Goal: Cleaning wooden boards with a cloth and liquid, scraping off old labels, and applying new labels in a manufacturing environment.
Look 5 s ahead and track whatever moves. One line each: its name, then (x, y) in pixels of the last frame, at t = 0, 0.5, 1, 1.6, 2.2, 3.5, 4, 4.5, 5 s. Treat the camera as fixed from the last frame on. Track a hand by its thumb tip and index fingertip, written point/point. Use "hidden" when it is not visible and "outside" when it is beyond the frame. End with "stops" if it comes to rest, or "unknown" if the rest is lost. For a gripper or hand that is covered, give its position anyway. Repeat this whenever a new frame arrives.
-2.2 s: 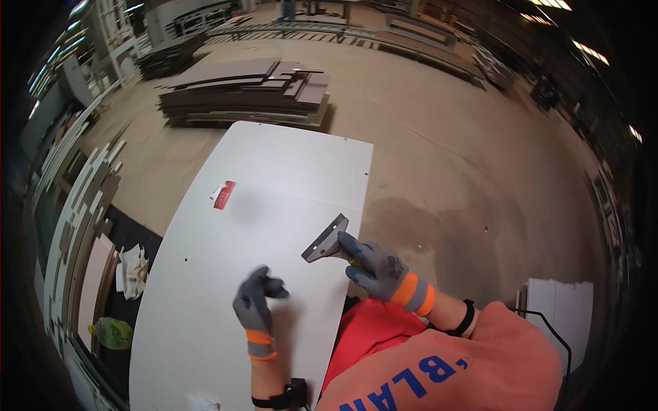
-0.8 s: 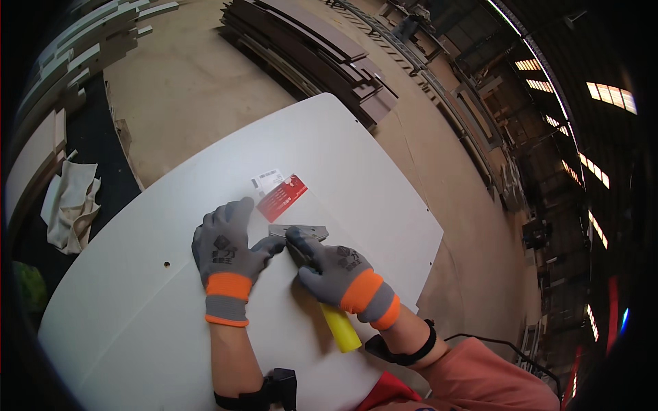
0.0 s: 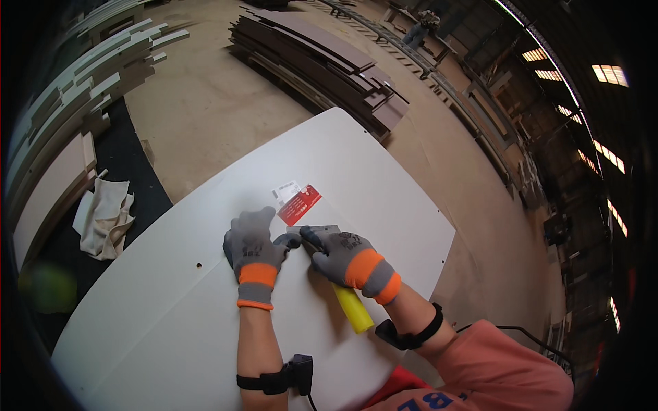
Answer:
scraper with yellow handle: (327, 262) (325, 263) (326, 263) (315, 267) (316, 258) (346, 296) stops
left hand: (283, 242)/(271, 215) (285, 242)/(271, 214) (282, 240)/(269, 215) (277, 236)/(268, 215) (283, 234)/(269, 215) (260, 228)/(252, 219) (263, 226)/(254, 224) (259, 228)/(252, 227) (263, 224)/(255, 219)
right hand: (317, 254)/(308, 235) (316, 251)/(306, 234) (314, 248)/(306, 237) (308, 247)/(303, 241) (310, 247)/(307, 219) (293, 231)/(297, 222) (302, 216)/(307, 215) (294, 230)/(300, 228) (291, 230)/(308, 224)

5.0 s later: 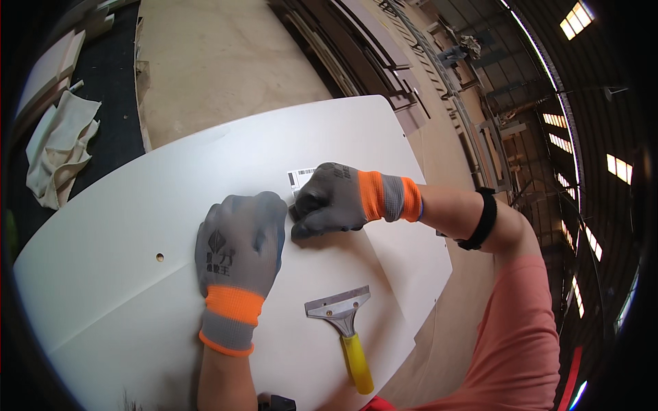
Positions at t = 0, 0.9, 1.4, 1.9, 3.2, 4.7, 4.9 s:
right hand: (302, 233)/(323, 229) (300, 235)/(305, 227) (308, 235)/(319, 222) (301, 258)/(312, 228) (311, 231)/(336, 217) (311, 217)/(329, 212) (313, 216)/(332, 210)

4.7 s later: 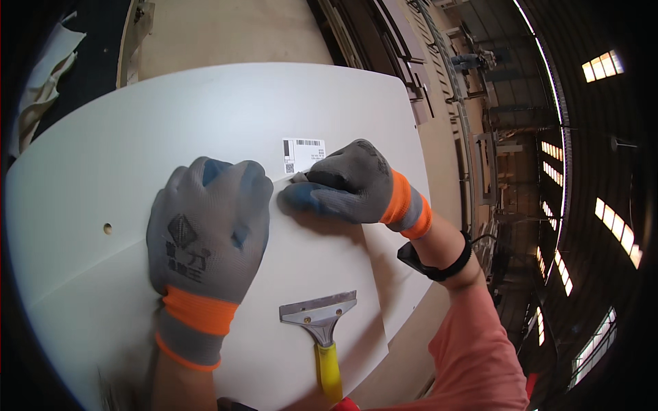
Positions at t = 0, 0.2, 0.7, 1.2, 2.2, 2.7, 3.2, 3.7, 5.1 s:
red label: (301, 178) (304, 179) (317, 169) (338, 179) (361, 171) (366, 171) (503, 188) (503, 309) outside
left hand: (244, 192)/(242, 175) (245, 190)/(242, 175) (248, 181)/(241, 175) (273, 213)/(258, 178) (273, 223)/(258, 177) (276, 219)/(259, 176) (273, 217)/(256, 175) (255, 187)/(247, 166) outside
right hand: (301, 201)/(323, 197) (303, 200)/(326, 196) (310, 195)/(336, 194) (339, 164)/(355, 188) (370, 162)/(378, 189) (378, 161)/(389, 189) (492, 186)/(483, 164) (525, 300)/(487, 298) outside

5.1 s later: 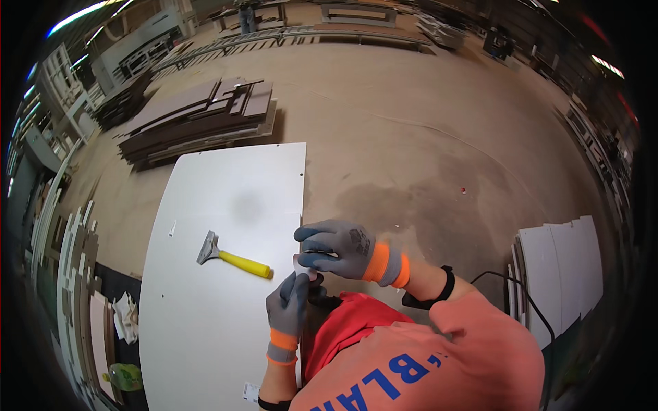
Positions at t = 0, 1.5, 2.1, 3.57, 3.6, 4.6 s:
scraper with yellow handle: (231, 258) (231, 258) (256, 250) (220, 217) (216, 217) (200, 204)
left hand: (303, 276)/(313, 275) (209, 306)/(218, 297) (164, 303)/(153, 301) (170, 305)/(167, 301) stops
right hand: (310, 262)/(311, 252) (302, 228)/(299, 207) (264, 255)/(245, 237) (224, 219)/(220, 218) (219, 217)/(215, 217) (199, 207)/(196, 214)

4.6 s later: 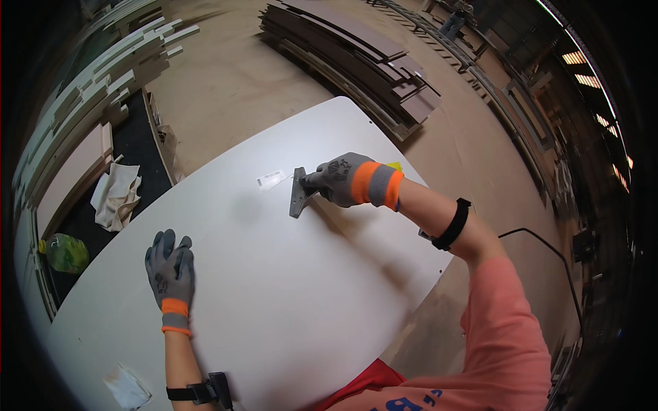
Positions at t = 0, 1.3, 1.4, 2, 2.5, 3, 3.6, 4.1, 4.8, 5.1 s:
scraper with yellow handle: (329, 185) (279, 226) (300, 220) (333, 188) (331, 189) (314, 199) (274, 223) (383, 74) (127, 208) (111, 215)
left hand: (184, 254)/(183, 245) (188, 255)/(188, 245) (187, 257)/(187, 248) (184, 261)/(182, 250) (185, 260)/(180, 251) (184, 262)/(182, 251) (190, 259)/(187, 247) (174, 256)/(166, 240) outside/(120, 409) (123, 390)/(110, 389)
right hand: (327, 189)/(312, 187) (285, 232)/(266, 229) (303, 225)/(283, 219) (327, 193)/(318, 187) (329, 196)/(313, 188) (312, 203)/(298, 202) (269, 231)/(251, 225) (330, 74)/(327, 70) (106, 219)/(98, 212) (92, 251)/(74, 236)

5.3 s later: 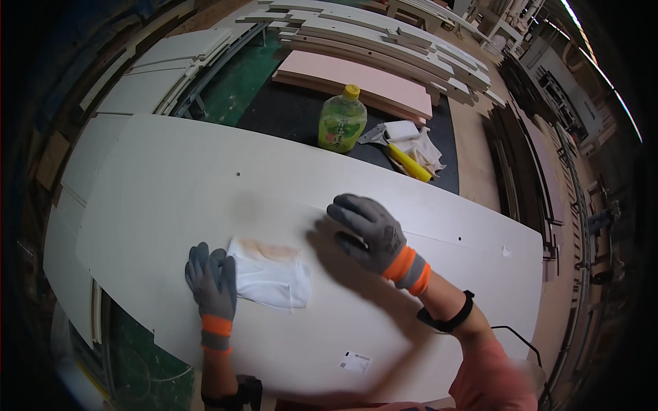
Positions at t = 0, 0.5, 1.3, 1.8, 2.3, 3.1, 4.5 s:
stained white cloth: (268, 274) (272, 280) (358, 296) (363, 314) (374, 316) (442, 293) (448, 256)
left hand: (225, 260)/(212, 250) (261, 260)/(255, 242) (284, 276)/(357, 264) (337, 300)/(375, 291) (344, 302)/(358, 280) (391, 287)/(402, 248) (365, 188)/(350, 149)
right hand: (344, 236)/(336, 208) (270, 272)/(272, 235) (370, 354)/(367, 312) (385, 330)/(385, 311) (423, 350)/(428, 329) (501, 275)/(480, 265) (466, 249)/(450, 233)

